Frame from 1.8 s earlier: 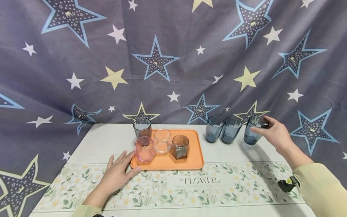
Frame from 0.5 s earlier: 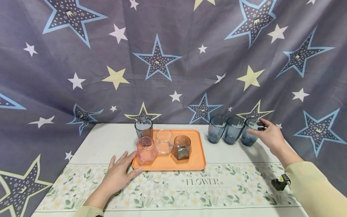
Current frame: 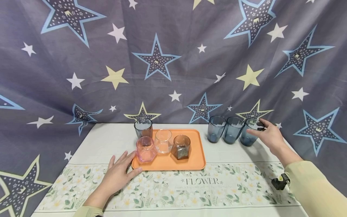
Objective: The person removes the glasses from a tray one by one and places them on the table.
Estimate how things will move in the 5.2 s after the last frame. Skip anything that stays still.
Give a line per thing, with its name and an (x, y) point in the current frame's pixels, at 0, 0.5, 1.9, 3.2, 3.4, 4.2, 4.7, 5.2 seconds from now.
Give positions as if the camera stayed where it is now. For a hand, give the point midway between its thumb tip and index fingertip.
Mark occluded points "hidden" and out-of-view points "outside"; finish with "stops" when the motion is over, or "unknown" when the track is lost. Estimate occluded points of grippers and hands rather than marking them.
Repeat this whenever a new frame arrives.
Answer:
right hand: (250, 123) (250, 123) (243, 111) (188, 107) (180, 109) (157, 115) (147, 118) (142, 121)

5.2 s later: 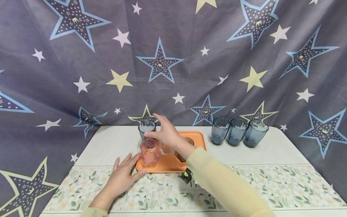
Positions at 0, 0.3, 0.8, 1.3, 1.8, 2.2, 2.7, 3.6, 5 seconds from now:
tall blue glass: (147, 131) (147, 131) (147, 131) (147, 131) (148, 132) (148, 132) (148, 132) (147, 130) (153, 120)
right hand: (146, 123) (144, 124) (143, 125) (144, 126) (144, 126) (144, 126) (144, 126) (143, 124) (149, 112)

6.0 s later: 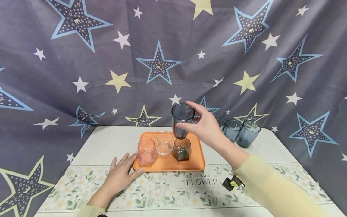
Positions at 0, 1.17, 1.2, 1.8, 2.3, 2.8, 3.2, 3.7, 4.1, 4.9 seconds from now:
tall blue glass: (182, 121) (222, 122) (223, 122) (235, 127) (247, 131) (256, 136) (263, 139) (271, 140) (272, 138) (268, 135)
right hand: (178, 112) (218, 112) (219, 112) (233, 116) (243, 121) (252, 125) (260, 128) (270, 130) (272, 129) (269, 127)

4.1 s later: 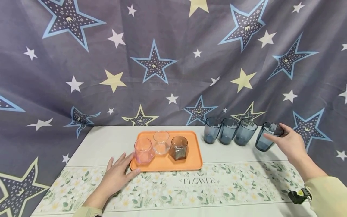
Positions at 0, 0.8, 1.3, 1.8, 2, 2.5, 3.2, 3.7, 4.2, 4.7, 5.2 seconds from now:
tall blue glass: (268, 137) (265, 134) stops
right hand: (269, 127) (265, 125) (263, 125) (262, 125) (262, 124) (263, 122) (230, 117) (200, 124) (184, 131) (177, 138) (176, 140)

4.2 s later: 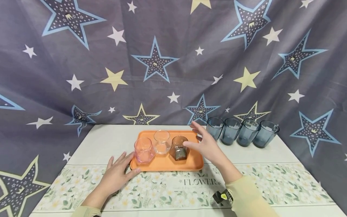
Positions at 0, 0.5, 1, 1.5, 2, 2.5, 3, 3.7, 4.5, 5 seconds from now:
short brown faceted glass: (179, 148) (179, 148) (179, 148) (179, 148) (179, 148) (179, 148) (180, 147) (182, 146) (197, 144) (210, 145)
right hand: (184, 131) (177, 138) (176, 140) (176, 141) (175, 142) (176, 143) (177, 141) (179, 140) (193, 139) (206, 139)

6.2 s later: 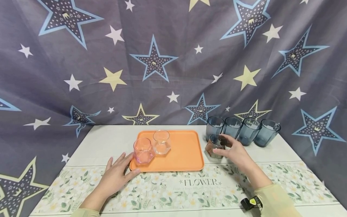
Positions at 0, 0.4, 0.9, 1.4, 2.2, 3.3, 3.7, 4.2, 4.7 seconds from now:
right hand: (213, 141) (213, 141) (213, 141) (213, 141) (215, 136) (179, 128) (167, 129) (160, 131) (158, 134)

